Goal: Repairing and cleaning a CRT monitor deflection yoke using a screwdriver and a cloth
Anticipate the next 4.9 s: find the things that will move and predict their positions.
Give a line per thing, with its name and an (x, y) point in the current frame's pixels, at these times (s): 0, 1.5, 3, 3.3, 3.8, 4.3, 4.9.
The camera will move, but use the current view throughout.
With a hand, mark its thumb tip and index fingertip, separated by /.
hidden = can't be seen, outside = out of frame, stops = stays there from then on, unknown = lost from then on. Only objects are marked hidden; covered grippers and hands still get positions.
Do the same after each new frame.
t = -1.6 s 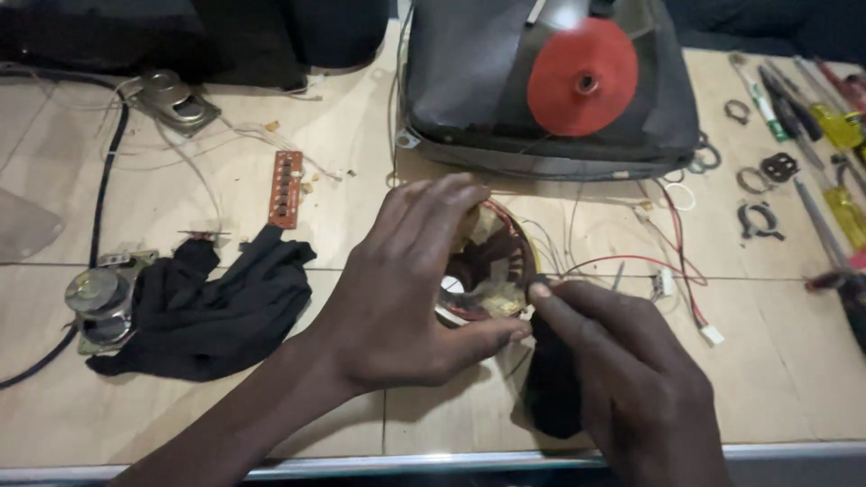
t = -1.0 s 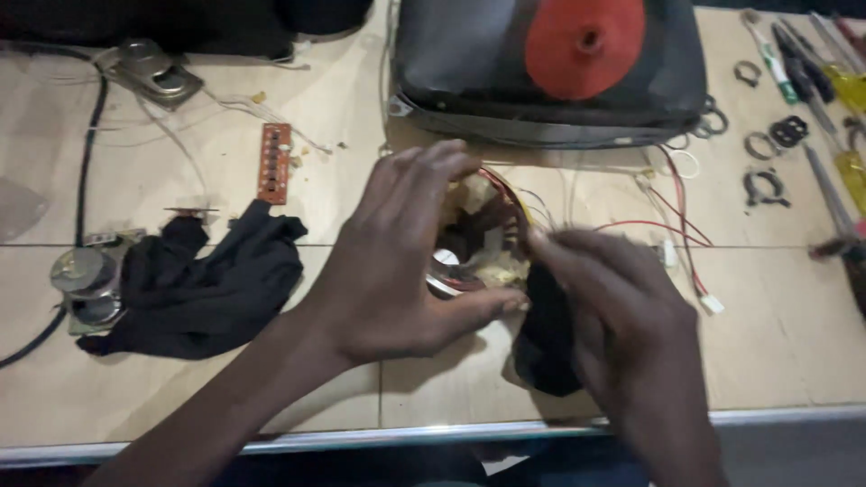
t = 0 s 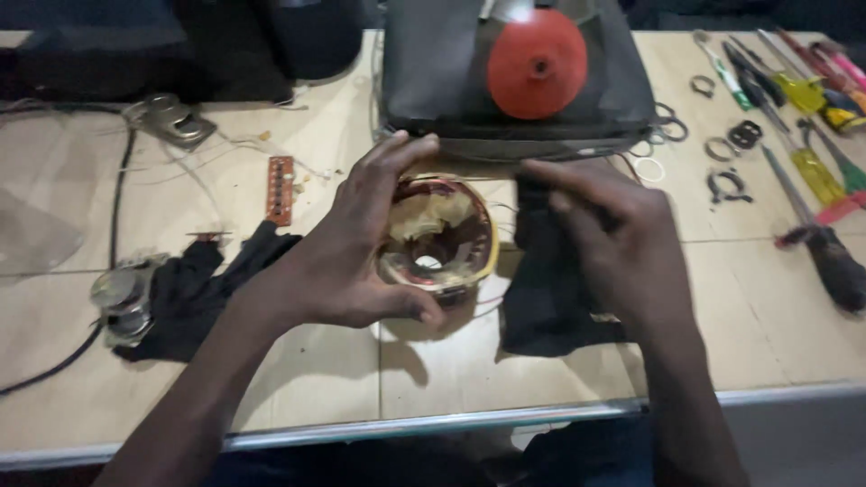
deflection yoke with yellow rim and copper coils: (437, 237) (435, 233) (438, 232) (438, 230) (437, 224) (447, 213) (445, 208)
small black cloth: (552, 277) (526, 270) (526, 337) (492, 324) (534, 305) (552, 307) (503, 292)
left hand: (448, 321)/(437, 149) (456, 311)/(419, 163) (460, 318)/(419, 168) (445, 337)/(415, 164) (472, 322)/(410, 171) (495, 284)/(398, 167) (463, 277)/(454, 149)
right hand: (550, 199)/(525, 168) (488, 208)/(490, 207) (516, 313)/(505, 305) (494, 281)/(477, 276) (561, 254)/(549, 252) (572, 278)/(571, 254) (505, 253)/(485, 232)

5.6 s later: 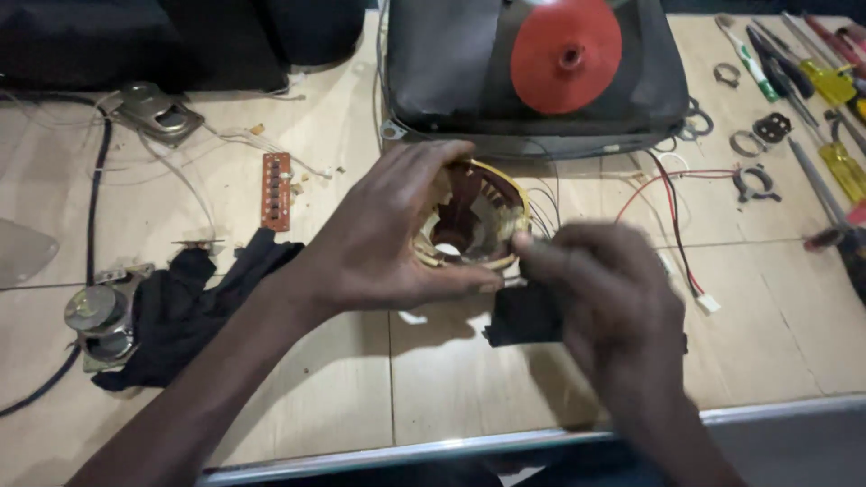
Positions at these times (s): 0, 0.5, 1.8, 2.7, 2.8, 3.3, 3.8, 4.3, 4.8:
deflection yoke with yellow rim and copper coils: (468, 218) (472, 220) (490, 240) (494, 241) (491, 243) (494, 244) (499, 239) (497, 248) (491, 244)
small black cloth: (530, 310) (529, 329) (561, 300) (546, 320) (549, 314) (545, 319) (572, 289) (551, 320) (543, 319)
left hand: (495, 287)/(474, 146) (486, 305)/(471, 143) (528, 341)/(444, 164) (520, 310)/(482, 173) (523, 309)/(484, 172) (521, 308)/(485, 175) (524, 307)/(487, 170) (519, 310)/(488, 172) (515, 312)/(483, 174)
right hand: (549, 299)/(515, 248) (539, 327)/(496, 273) (568, 234)/(557, 216) (568, 306)/(538, 271) (581, 286)/(546, 255) (573, 310)/(538, 270) (596, 243)/(591, 218) (571, 261)/(558, 247) (568, 272)/(550, 244)

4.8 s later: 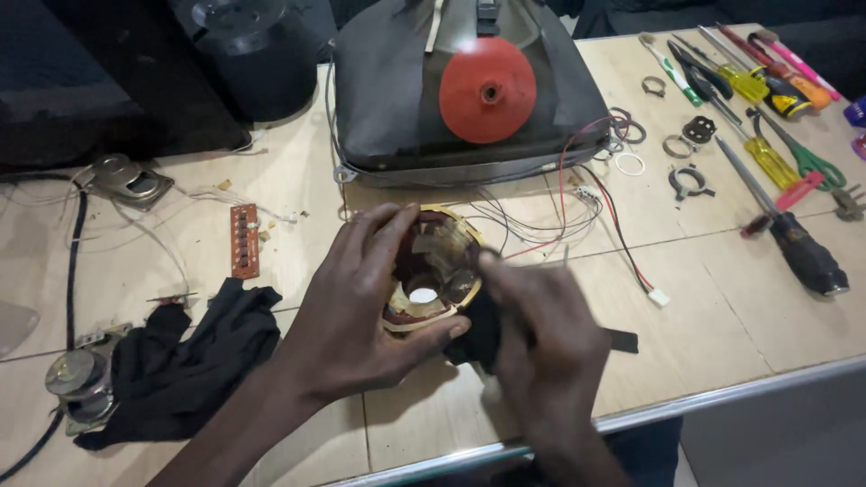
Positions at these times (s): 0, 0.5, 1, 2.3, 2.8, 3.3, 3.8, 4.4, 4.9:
deflection yoke with yellow rim and copper coils: (433, 268) (420, 266) (422, 269) (397, 268) (399, 268) (403, 271) (404, 276) (415, 276) (421, 276)
small black cloth: (482, 330) (492, 335) (430, 359) (365, 341) (376, 338) (383, 373) (473, 350) (466, 361) (503, 338)
left hand: (462, 327)/(418, 207) (419, 393)/(392, 188) (405, 326)/(397, 209) (388, 323)/(387, 207) (390, 321)/(388, 209) (384, 327)/(389, 215) (407, 359)/(386, 216) (417, 353)/(401, 221) (427, 348)/(403, 220)
right hand: (498, 286)/(480, 262) (521, 302)/(506, 289) (440, 363)/(404, 325) (382, 344)/(342, 333) (384, 360)/(340, 335) (352, 344)/(342, 330) (498, 298)/(484, 289) (494, 304)/(482, 299) (529, 291)/(538, 278)

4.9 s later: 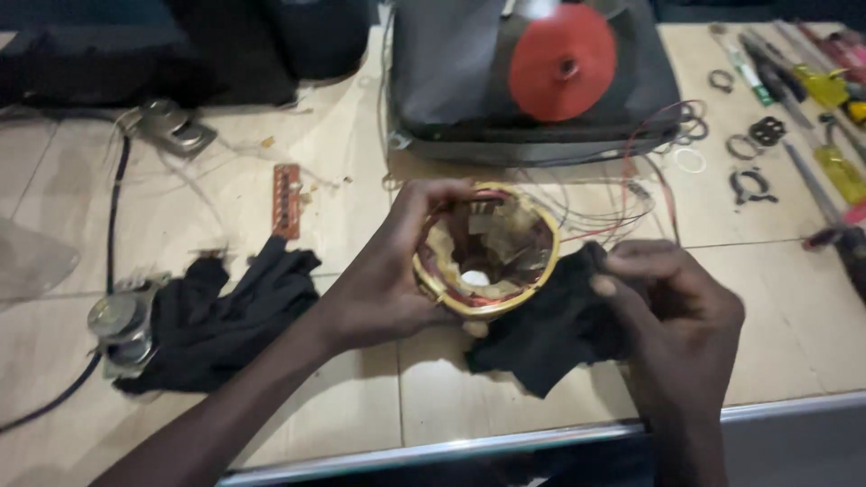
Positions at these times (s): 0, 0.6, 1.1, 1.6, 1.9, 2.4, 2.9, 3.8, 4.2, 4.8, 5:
deflection yoke with yellow rim and copper coils: (487, 250) (522, 257) (519, 247) (523, 251) (527, 248) (526, 249) (520, 256) (510, 243) (512, 256) (516, 251) (517, 244)
small black cloth: (558, 325) (554, 350) (547, 341) (553, 341) (547, 344) (559, 335) (563, 319) (574, 295) (595, 317) (549, 308) (539, 306)
left hand: (487, 326)/(472, 190) (524, 378)/(555, 201) (537, 334)/(558, 225) (541, 336)/(566, 236) (539, 328)/(566, 233) (546, 325)/(567, 230) (542, 331)/(539, 200) (556, 342)/(471, 198) (468, 371)/(551, 209) (512, 333)/(569, 230) (497, 309)/(572, 226)
right hand: (591, 278)/(604, 265) (552, 303)/(556, 285) (558, 285)/(559, 276) (573, 294)/(571, 286) (552, 296)/(552, 288) (575, 258)/(570, 249) (593, 218)/(583, 212) (564, 195)/(560, 192) (626, 253)/(619, 245) (545, 331)/(532, 306) (528, 351)/(512, 306)

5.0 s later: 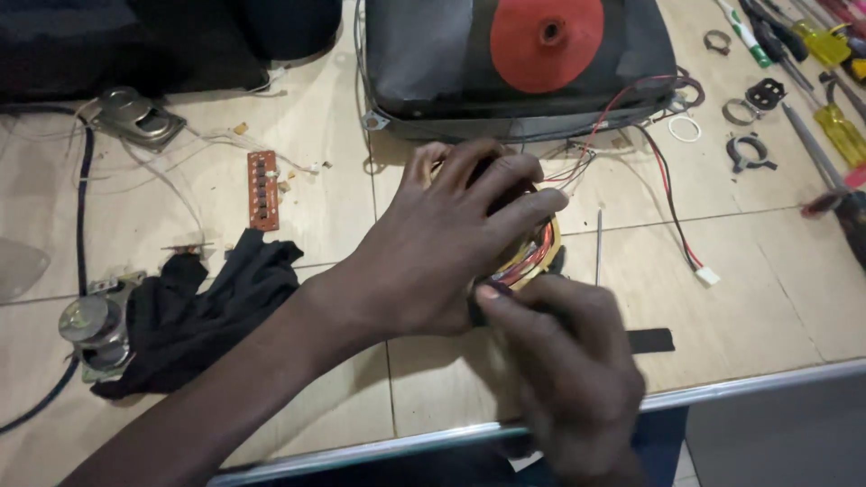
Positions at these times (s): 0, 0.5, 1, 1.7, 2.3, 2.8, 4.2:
deflection yoke with yellow rim and copper coils: (498, 225) (490, 225) (490, 228) (495, 226) (499, 230) (516, 224) (443, 215)
small black cloth: (521, 291) (551, 304) (554, 304) (574, 293) (576, 300) (612, 319) (495, 280)
left hand: (480, 295)/(555, 203) (504, 342)/(555, 200) (504, 336)/(564, 197) (511, 330)/(565, 197) (512, 333)/(566, 197) (547, 321)/(585, 208) (483, 236)/(487, 151)
right hand: (511, 340)/(492, 292) (581, 301)/(561, 264) (570, 302)/(549, 262) (587, 241)/(565, 231) (592, 238)/(581, 221) (647, 239)/(638, 221) (498, 205)/(473, 188)

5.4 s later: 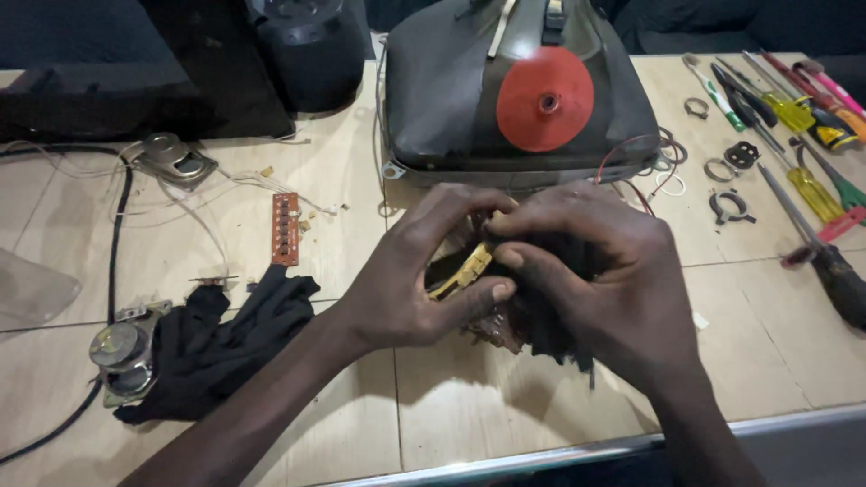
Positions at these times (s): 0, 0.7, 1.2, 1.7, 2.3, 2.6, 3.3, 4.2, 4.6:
small black cloth: (552, 314) (572, 321) (572, 324) (566, 320) (567, 322) (564, 319) (563, 312) (561, 319) (569, 315)
left hand: (511, 287)/(511, 208) (515, 296)/(520, 217) (517, 297)/(519, 212) (514, 294)/(517, 212) (516, 294)/(524, 205) (517, 299)/(524, 205) stops
right hand: (499, 251)/(497, 221) (509, 259)/(508, 244) (510, 251)/(513, 242) (511, 238)/(513, 236) (529, 224)/(524, 224) (522, 233)/(512, 225) (522, 274)/(514, 239) (513, 246)/(508, 244) (532, 258)/(508, 244)

